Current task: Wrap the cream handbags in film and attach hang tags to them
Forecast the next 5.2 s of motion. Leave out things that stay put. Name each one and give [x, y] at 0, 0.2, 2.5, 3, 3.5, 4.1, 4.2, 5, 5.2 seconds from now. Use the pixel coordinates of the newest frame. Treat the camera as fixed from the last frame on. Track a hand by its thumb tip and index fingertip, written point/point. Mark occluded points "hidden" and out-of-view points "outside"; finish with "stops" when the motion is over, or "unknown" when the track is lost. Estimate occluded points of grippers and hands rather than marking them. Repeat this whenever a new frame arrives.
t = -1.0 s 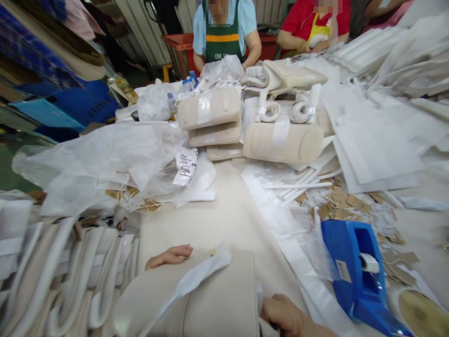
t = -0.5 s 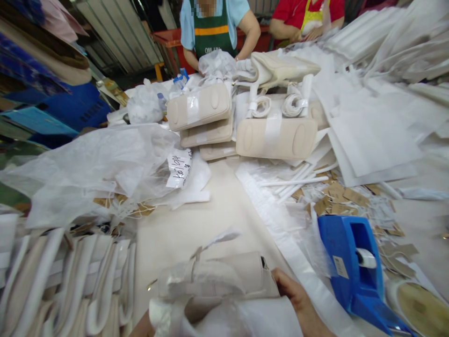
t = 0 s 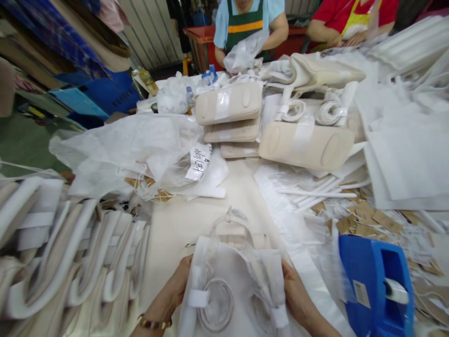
cream handbag with white wrap and coiled straps: [234, 295] [236, 292] [239, 271] [239, 271] [239, 271] [238, 272] [237, 272] [240, 278] [240, 276]

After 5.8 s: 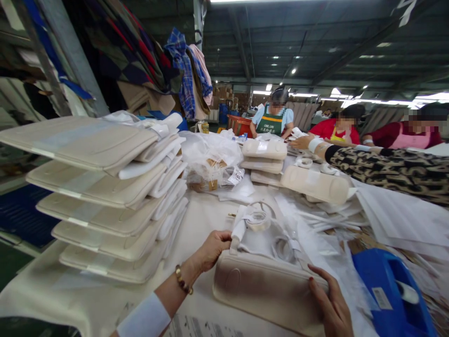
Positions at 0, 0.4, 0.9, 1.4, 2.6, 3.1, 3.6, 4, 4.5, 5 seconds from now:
cream handbag with white wrap and coiled straps: [268, 266] [265, 265] [265, 266] [263, 268] [264, 266] [265, 266] [265, 264] [259, 263] [259, 262] [266, 268]
left hand: [240, 249]/[241, 245] [234, 247]/[234, 247] [227, 248]/[226, 249] [226, 251]/[227, 246] [241, 244]/[234, 251] [238, 239]/[231, 240] [237, 240]/[235, 242] [237, 241]/[238, 242] [235, 241]/[236, 239] [239, 242]/[237, 237]
right hand: [313, 279]/[310, 267] [310, 280]/[311, 267] [309, 275]/[308, 265] [313, 279]/[312, 269] [304, 259]/[307, 271] [290, 242]/[296, 249] [290, 241]/[290, 240] [254, 234]/[244, 223] [263, 229]/[257, 221] [296, 260]/[295, 267]

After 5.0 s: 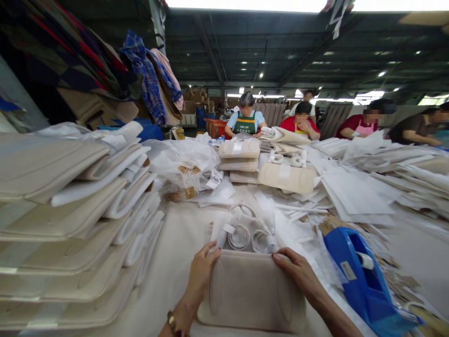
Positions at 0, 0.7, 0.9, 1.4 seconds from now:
cream handbag with white wrap and coiled straps: [250, 268] [246, 265] [241, 264] [246, 269]
right hand: [273, 254]/[274, 261] [272, 252]/[274, 252] [272, 259]/[264, 253] [274, 273]/[263, 262]

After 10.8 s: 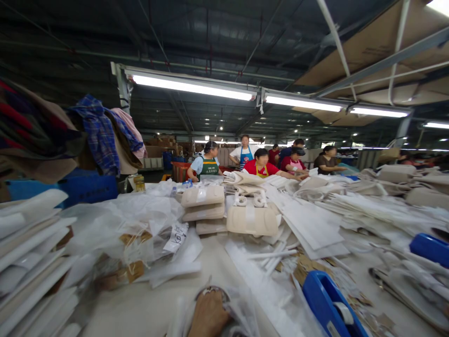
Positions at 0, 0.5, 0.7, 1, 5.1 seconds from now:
cream handbag with white wrap and coiled straps: [219, 323] outside outside outside outside
left hand: [231, 305]/[226, 305] [229, 308]/[227, 313] [228, 310]/[227, 315] [229, 310]/[226, 316] [231, 305]/[224, 311]

